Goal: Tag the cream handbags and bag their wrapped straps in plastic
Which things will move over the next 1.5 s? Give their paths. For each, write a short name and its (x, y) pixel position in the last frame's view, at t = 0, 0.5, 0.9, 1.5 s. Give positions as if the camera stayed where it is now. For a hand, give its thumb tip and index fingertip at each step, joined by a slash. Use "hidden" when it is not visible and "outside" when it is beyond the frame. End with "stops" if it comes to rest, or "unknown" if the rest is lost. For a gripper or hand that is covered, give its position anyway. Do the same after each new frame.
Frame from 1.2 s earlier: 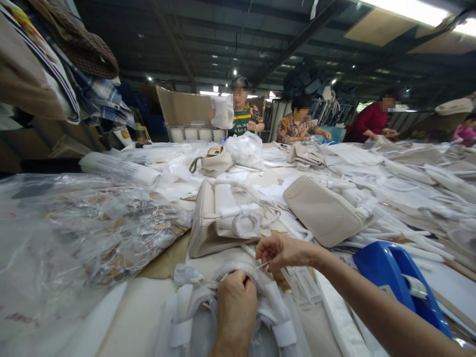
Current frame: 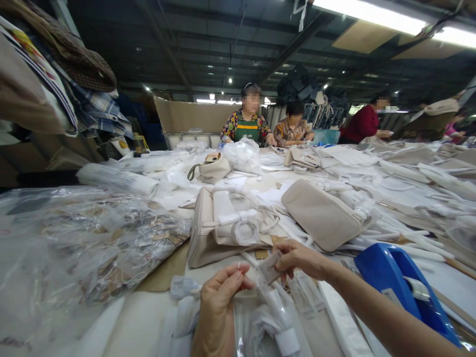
small hang tag with string: (269, 268) (256, 282) (251, 286) (254, 273)
left hand: (242, 271)/(247, 267) (253, 283)/(252, 254) (244, 278)/(255, 277) (236, 277)/(242, 280)
right hand: (278, 266)/(279, 263) (253, 274)/(247, 281) (250, 288)/(242, 279) (268, 272)/(257, 269)

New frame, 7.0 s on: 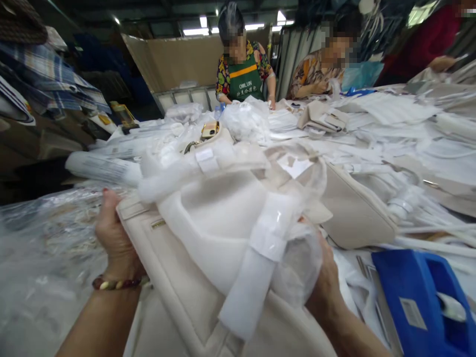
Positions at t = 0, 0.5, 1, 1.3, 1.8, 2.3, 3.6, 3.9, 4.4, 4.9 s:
cream handbag with wrapped straps: (223, 273) outside outside outside outside outside outside outside outside outside

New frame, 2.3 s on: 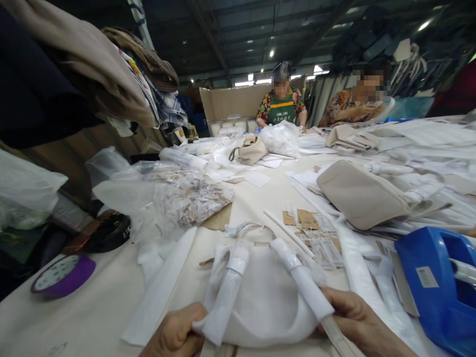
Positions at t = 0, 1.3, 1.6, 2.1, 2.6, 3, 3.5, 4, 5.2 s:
cream handbag with wrapped straps: (264, 332) (278, 354) (276, 356) (275, 337) (271, 339) (269, 348) (269, 356) outside (266, 353)
left hand: (206, 332)/(201, 352) (206, 337)/outside (204, 345)/outside (221, 338)/(213, 356) outside/(222, 333) outside/(221, 336) (230, 326)/(220, 322) outside/(212, 320) (245, 287)/(237, 278)
right hand: (316, 321)/(316, 321) (331, 323)/(337, 345) (331, 324)/(336, 343) unknown

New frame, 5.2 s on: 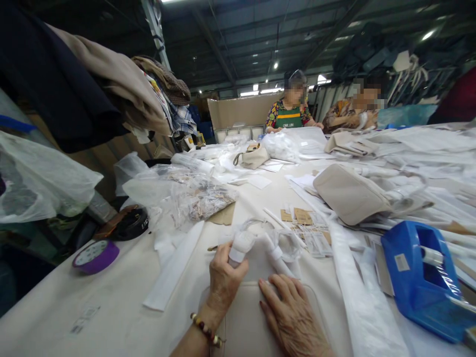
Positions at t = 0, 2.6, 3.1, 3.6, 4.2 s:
cream handbag with wrapped straps: (259, 312) hidden hidden (250, 282) (250, 282)

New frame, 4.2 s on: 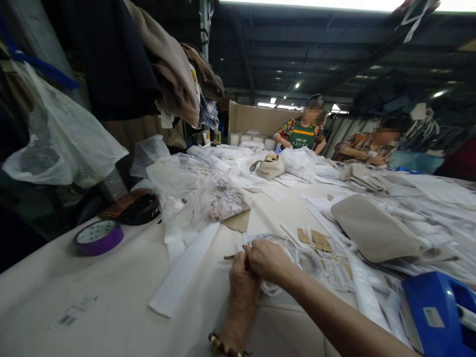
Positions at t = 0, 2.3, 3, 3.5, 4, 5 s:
right hand: (246, 250)/(250, 255) (256, 257)/(254, 252) (244, 253)/(243, 248) (253, 261)/(252, 251) (252, 250)/(251, 245) (246, 238)/(252, 240)

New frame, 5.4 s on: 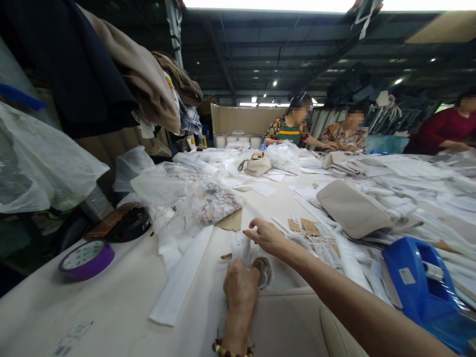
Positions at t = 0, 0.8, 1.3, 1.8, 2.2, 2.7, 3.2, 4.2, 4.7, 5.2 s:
cream handbag with wrapped straps: (286, 319) (286, 319) (286, 319) (280, 264) (279, 294) (277, 264) (278, 263) (276, 289) (264, 305) (282, 316)
left hand: (247, 269)/(245, 267) (269, 268)/(278, 262) unknown
right hand: (252, 232)/(253, 233) (287, 263)/(285, 246) unknown

